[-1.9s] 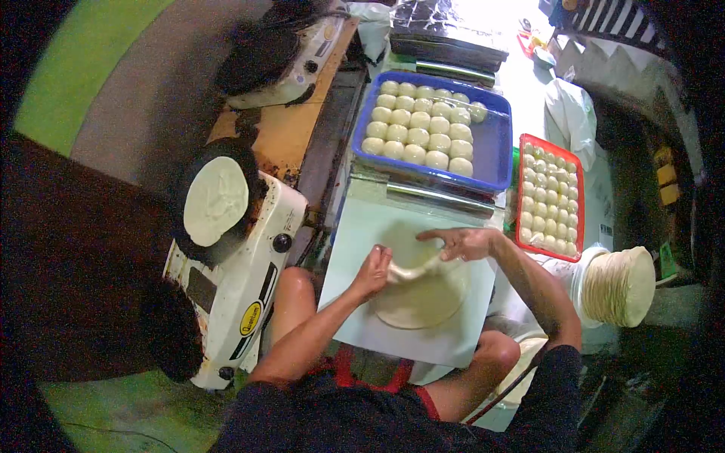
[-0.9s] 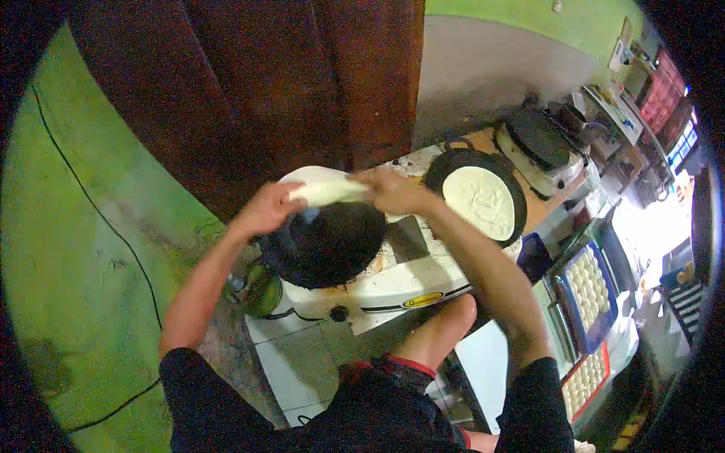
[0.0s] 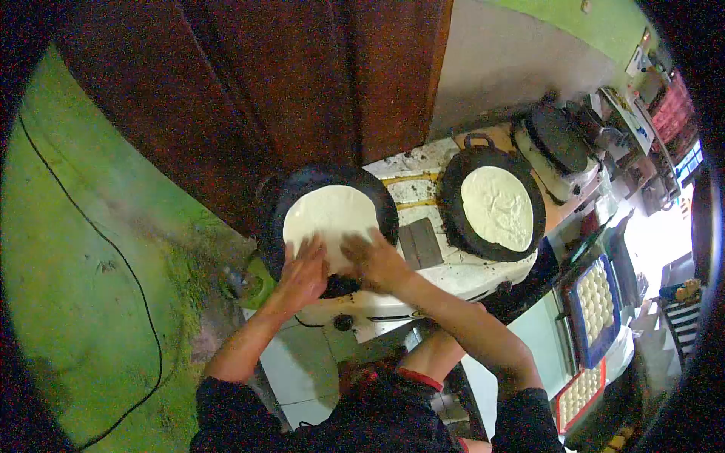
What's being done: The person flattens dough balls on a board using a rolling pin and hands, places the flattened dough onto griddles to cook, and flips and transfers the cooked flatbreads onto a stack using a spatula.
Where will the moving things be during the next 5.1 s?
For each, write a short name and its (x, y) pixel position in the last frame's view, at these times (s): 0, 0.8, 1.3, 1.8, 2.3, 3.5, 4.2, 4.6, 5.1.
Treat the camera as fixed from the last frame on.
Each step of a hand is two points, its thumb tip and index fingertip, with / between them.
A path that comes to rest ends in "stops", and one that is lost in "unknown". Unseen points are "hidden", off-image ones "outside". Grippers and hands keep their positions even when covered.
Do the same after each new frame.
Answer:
dough ball / flatbread: (590, 343) (590, 343) (590, 343) (589, 342) (588, 341) (526, 376) stops
steel rolling pin: (565, 343) (565, 343) (565, 343) (565, 343) (565, 343) (565, 343) (566, 345) (531, 373) (542, 362)
clear plastic sheet: (594, 309) (594, 309) (579, 323) (553, 333) (535, 360) (565, 372) (515, 369) stops
left hand: (322, 265)/(322, 245) (568, 293)/(556, 279) (525, 309)/(507, 322) (547, 330)/(554, 308) (530, 364)/(538, 362) (582, 377)/(585, 374) (479, 394)/(485, 393) stops
right hand: (345, 274)/(345, 250) (566, 376)/(565, 371) (605, 331)/(613, 325) (603, 279)/(613, 278) (586, 333)/(592, 334) (523, 361)/(543, 353) (560, 348)/(573, 336) (523, 371)/(537, 359) (538, 355)/(550, 348)

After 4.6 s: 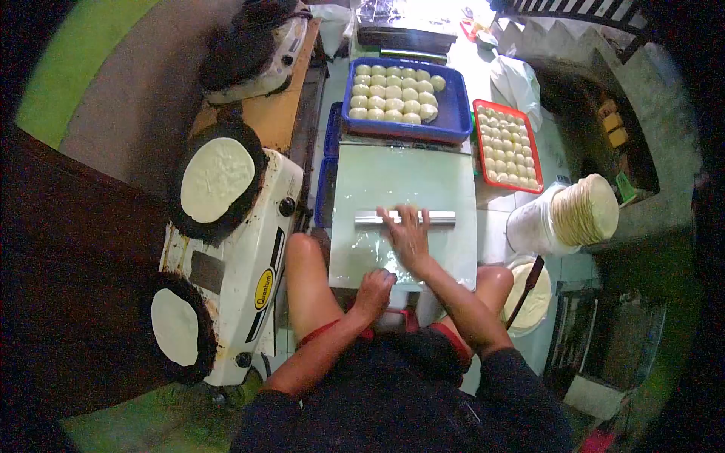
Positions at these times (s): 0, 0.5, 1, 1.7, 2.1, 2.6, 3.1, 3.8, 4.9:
steel rolling pin: (406, 217) (407, 196) (402, 212) (402, 202) (407, 218) (412, 204) (409, 151) stops
dark wooden spatula: (523, 294) (523, 294) (523, 294) (523, 294) (523, 294) (523, 294) (523, 294) (430, 197) (228, 186)
left hand: (385, 289)/(392, 283) (384, 287)/(390, 283) (390, 288)/(391, 283) (383, 288)/(392, 284) (384, 289)/(391, 284) (387, 289)/(394, 284) (433, 223)/(429, 194) (369, 239)/(349, 206) (250, 226)/(243, 211)
right hand: (389, 229)/(381, 210) (383, 204)/(385, 186) (395, 214)/(395, 192) (393, 202)/(404, 167) (391, 230)/(389, 223) (416, 210)/(405, 189) (518, 256)/(543, 246) (456, 260)/(453, 242) (259, 186)/(248, 182)

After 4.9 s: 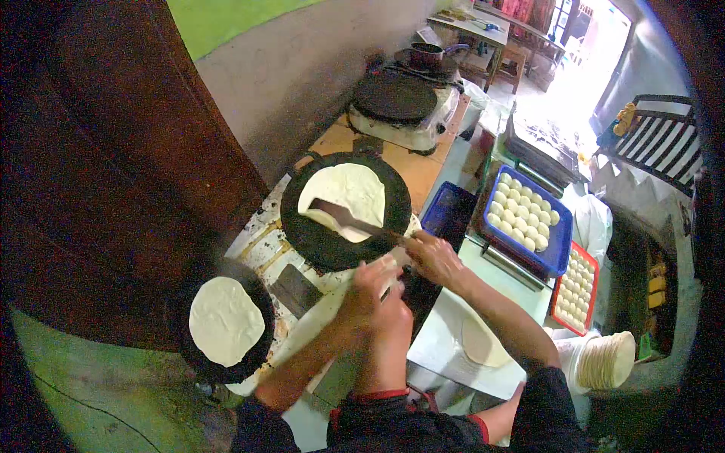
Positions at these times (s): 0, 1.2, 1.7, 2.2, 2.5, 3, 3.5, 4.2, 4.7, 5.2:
round flatbread dough: (342, 200) (577, 358) (537, 419) stops
dough ball / flatbread: (481, 331) (481, 331) (481, 331) (481, 331) (481, 331) (481, 331) (481, 331) (492, 335) (496, 352) (428, 288)
dark wooden spatula: (362, 225) (570, 391) (539, 444) (538, 433) (543, 424) (551, 419) (568, 397) stops
clear plastic sheet: (476, 332) (476, 332) (476, 332) (476, 332) (476, 332) (487, 329) (551, 239) (526, 224) stops
left hand: (399, 288)/(397, 271) (548, 393)/(548, 388) (525, 403)/(524, 410) (517, 418)/(510, 422) (521, 434)/(514, 436) (464, 365)/(474, 357) (577, 231)/(584, 219) (490, 307)/(492, 301) (489, 335)/(482, 340) (416, 256)/(410, 258)
right hand: (412, 252)/(403, 242) (561, 422)/(574, 406) outside (527, 452)/outside (524, 449)/(522, 449) (531, 436)/(537, 439) (530, 308)/(528, 307) (514, 312)/(514, 307) (531, 344)/(509, 322) (480, 272)/(446, 234)

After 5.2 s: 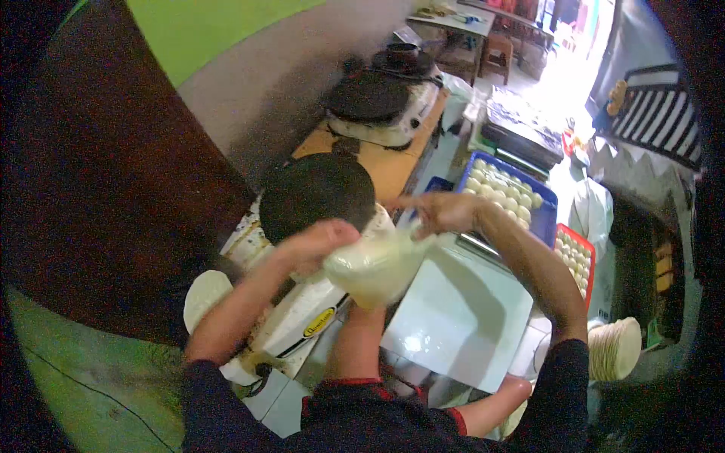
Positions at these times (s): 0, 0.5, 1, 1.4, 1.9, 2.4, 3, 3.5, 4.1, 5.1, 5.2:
dough ball / flatbread: (376, 266) (312, 187) (319, 200) stops
dough ball / flatbread: (521, 226) (521, 226) (521, 226) (521, 226) (521, 226) (517, 225) (469, 313) stops
steel rolling pin: (481, 246) (481, 246) (481, 246) (481, 246) (481, 246) (481, 246) (481, 246) (481, 246) (489, 250) (471, 301) (469, 306)
clear plastic sheet: (506, 202) (506, 202) (506, 202) (506, 202) (502, 220) (467, 298) (474, 244) (497, 278) (462, 316) stops
left hand: (357, 234)/(357, 239) (301, 224)/(305, 209) (307, 180)/(299, 167) (349, 248)/(355, 232) (437, 233)/(430, 246) (442, 276)/(428, 249) (476, 236)/(468, 232) (480, 274)/(473, 268) (422, 360)/(428, 356) stops
right hand: (415, 245)/(385, 213) (343, 216)/(335, 204) (319, 192)/(317, 175) (408, 239)/(405, 230) (557, 256)/(552, 254) (509, 219)/(519, 221) (460, 309)/(464, 294) (449, 313)/(471, 293) (505, 276)/(510, 254) (469, 296)/(482, 282) (464, 304)/(475, 288)

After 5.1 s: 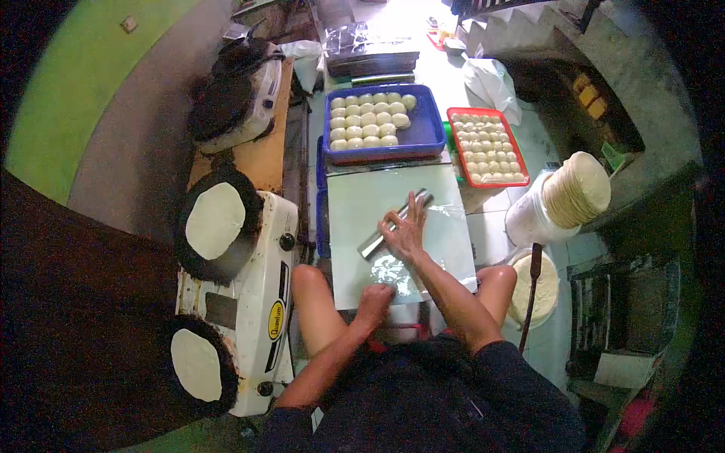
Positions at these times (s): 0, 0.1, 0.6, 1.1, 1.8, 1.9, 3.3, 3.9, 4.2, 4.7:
steel rolling pin: (395, 223) (397, 229) (405, 224) (402, 220) (408, 235) (411, 236) (391, 174) stops
dark wooden spatula: (531, 296) (531, 296) (531, 296) (531, 296) (531, 296) (531, 296) (533, 273) (233, 373) (201, 384) (229, 363)
left hand: (385, 304)/(389, 295) (386, 306)/(390, 296) (388, 307)/(391, 293) (386, 308)/(390, 292) (376, 302)/(381, 299) (377, 300)/(382, 298) (408, 269)/(404, 239) (294, 361)/(285, 351) (292, 377)/(285, 365) (172, 362)/(168, 367)
right hand: (385, 221)/(388, 202) (385, 231)/(386, 210) (398, 228)/(394, 204) (392, 218)/(395, 208) (393, 253)/(392, 246) (399, 254)/(396, 241) (530, 320)/(537, 308) (273, 370)/(251, 368) (216, 381)/(207, 378) (267, 348)/(253, 345)

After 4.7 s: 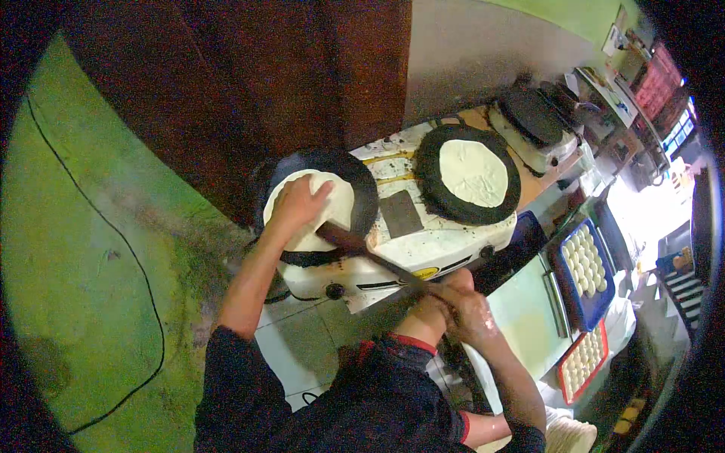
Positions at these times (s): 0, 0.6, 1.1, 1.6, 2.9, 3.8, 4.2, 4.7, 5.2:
round flatbread dough: (309, 211) (334, 206) (544, 332) outside (500, 449) (500, 449) (500, 449) (500, 449) hidden
dough ball / flatbread: (527, 337) (527, 337) (527, 337) (527, 337) (527, 337) (527, 337) (523, 352) (522, 363) (396, 244)
dark wooden spatula: (383, 262) (379, 237) (547, 379) outside (506, 451) (506, 451) (506, 451) (506, 451) hidden
clear plastic sheet: (523, 331) (523, 331) (523, 331) (523, 331) (513, 339) (580, 276) stops
left hand: (332, 186)/(310, 178) (334, 194)/(349, 162) (545, 303)/(550, 288) (502, 439)/(489, 440) (490, 359)/(501, 358) (539, 318)/(548, 308) (524, 330)/(529, 324) (511, 348)/(504, 352) (371, 216)/(374, 223)
right hand: (442, 303)/(436, 287) (396, 258)/(385, 240) (515, 415)/(524, 406) outside (473, 450)/(482, 451) (544, 318)/(544, 315) (539, 347)/(540, 336) (545, 365)/(538, 338) (442, 239)/(417, 196)

